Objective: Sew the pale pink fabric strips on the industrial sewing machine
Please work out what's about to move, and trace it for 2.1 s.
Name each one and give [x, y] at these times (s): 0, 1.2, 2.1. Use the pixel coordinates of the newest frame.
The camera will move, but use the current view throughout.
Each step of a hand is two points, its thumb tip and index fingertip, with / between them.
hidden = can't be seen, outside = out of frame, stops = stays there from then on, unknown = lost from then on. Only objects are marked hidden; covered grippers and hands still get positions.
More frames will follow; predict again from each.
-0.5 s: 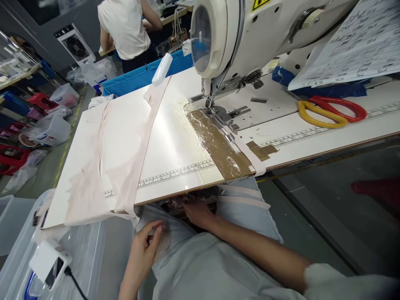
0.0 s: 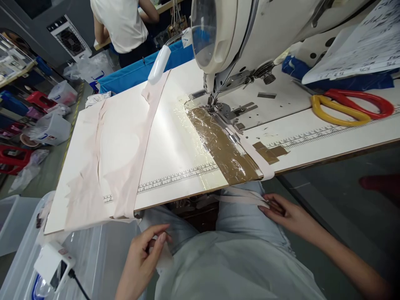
pale pink sheer fabric piece: [164, 257] [234, 241] hidden
pale pink elastic tape: [245, 196] [321, 162] [321, 162]
wooden-handled awl: hidden [319, 242] [345, 205]
left hand: [164, 233]/[169, 230] [227, 167]/[209, 162] unknown
right hand: [261, 207]/[261, 202] [279, 233]/[255, 232] [283, 202]/[241, 207]

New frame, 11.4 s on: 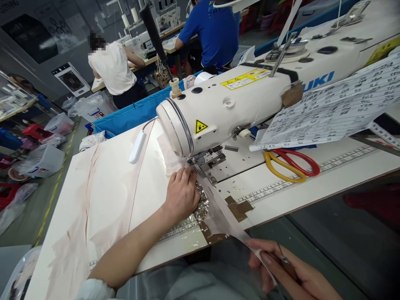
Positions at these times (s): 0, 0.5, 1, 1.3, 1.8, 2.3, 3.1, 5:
pale pink sheer fabric piece: [216, 208] [218, 207] [233, 212] [228, 230] [214, 198] [205, 197] [203, 194] [215, 200]
wooden-handled awl: [286, 263] [311, 271] [356, 283] [309, 250] [227, 197] [207, 183] [206, 182] hidden
left hand: [197, 186]/[198, 173] [199, 190]/[199, 176] [194, 182]/[196, 173] [190, 171]/[193, 174] [191, 169]/[192, 171] [191, 169]/[193, 170] [189, 168]/[190, 170] [187, 181]/[196, 171]

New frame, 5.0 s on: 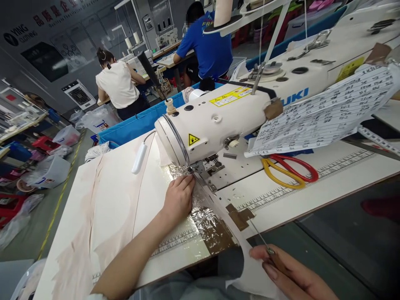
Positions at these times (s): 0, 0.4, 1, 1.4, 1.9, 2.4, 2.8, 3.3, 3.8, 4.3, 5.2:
pale pink sheer fabric piece: [216, 208] [220, 218] [217, 221] [214, 222] [209, 219] [204, 214] [196, 222] [205, 213] [199, 204] stops
wooden-handled awl: hidden [252, 248] [235, 223] [228, 214] [221, 205] [216, 200] [208, 218] [234, 210] [211, 191] [208, 190] [207, 188]
left hand: [188, 189]/[196, 179] [187, 190]/[196, 180] [186, 186]/[198, 181] [188, 187]/[198, 182] [188, 189]/[198, 185] [188, 188]/[195, 179] [193, 185]/[192, 182] [187, 175]/[189, 178] stops

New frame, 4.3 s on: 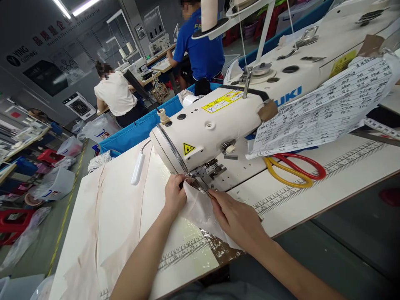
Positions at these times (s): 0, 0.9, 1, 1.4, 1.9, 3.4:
pale pink sheer fabric piece: [201, 211] [200, 210] [200, 210] [210, 229] [220, 234] [219, 228]
wooden-handled awl: [211, 196] [209, 194] [209, 194] [238, 236] [256, 249] [225, 218]
left hand: [187, 179]/[191, 181] [187, 180]/[188, 182] [189, 181]/[190, 183] [187, 192]/[199, 187] [193, 201]/[200, 187] [203, 210]/[205, 190]
right hand: [215, 200]/[209, 193] [214, 198]/[208, 190] [213, 197]/[207, 189] [244, 240]/[234, 234] [268, 256]/[251, 246] [236, 223]/[223, 217]

